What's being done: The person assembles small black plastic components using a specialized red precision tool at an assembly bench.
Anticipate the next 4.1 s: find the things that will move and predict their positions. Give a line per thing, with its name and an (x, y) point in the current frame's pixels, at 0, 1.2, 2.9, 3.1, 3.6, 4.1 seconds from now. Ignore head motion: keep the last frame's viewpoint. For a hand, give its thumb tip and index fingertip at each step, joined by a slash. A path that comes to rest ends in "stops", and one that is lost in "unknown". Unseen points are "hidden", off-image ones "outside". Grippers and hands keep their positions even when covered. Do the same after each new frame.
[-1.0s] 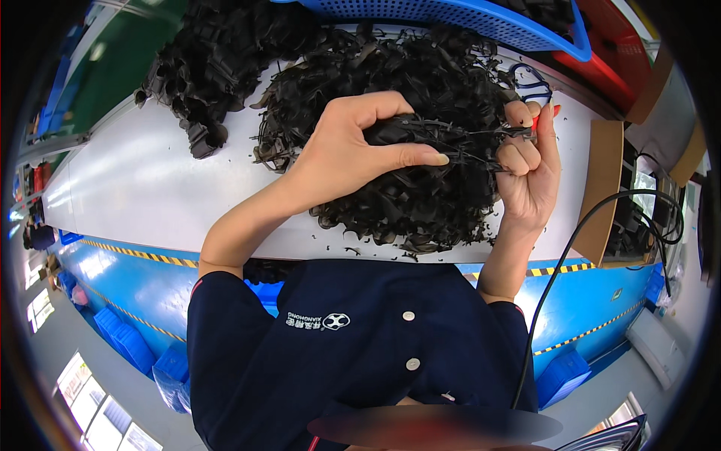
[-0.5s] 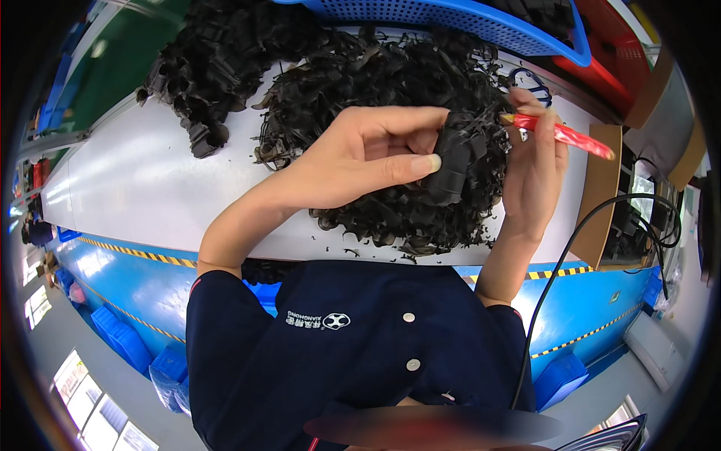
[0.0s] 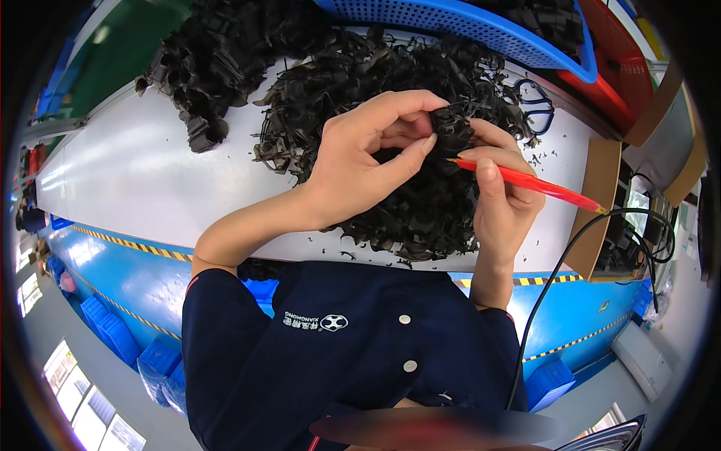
black molded rubber part: (451, 131) (452, 143) (440, 160) (438, 163) (455, 168) (457, 180)
red pen-shaped trimming tool: (527, 182) (521, 225) (533, 189) (505, 233) (529, 232) (570, 187)
left hand: (428, 146)/(439, 102) (383, 77)/(406, 78) (433, 173)/(444, 146) (434, 174)/(440, 160) (439, 189)/(438, 164) (439, 182)/(444, 167)
right hand: (477, 163)/(471, 151) (478, 183)/(484, 169) (502, 170)/(488, 155) (452, 167)/(473, 155) (494, 173)/(494, 159) (564, 172)/(532, 149)

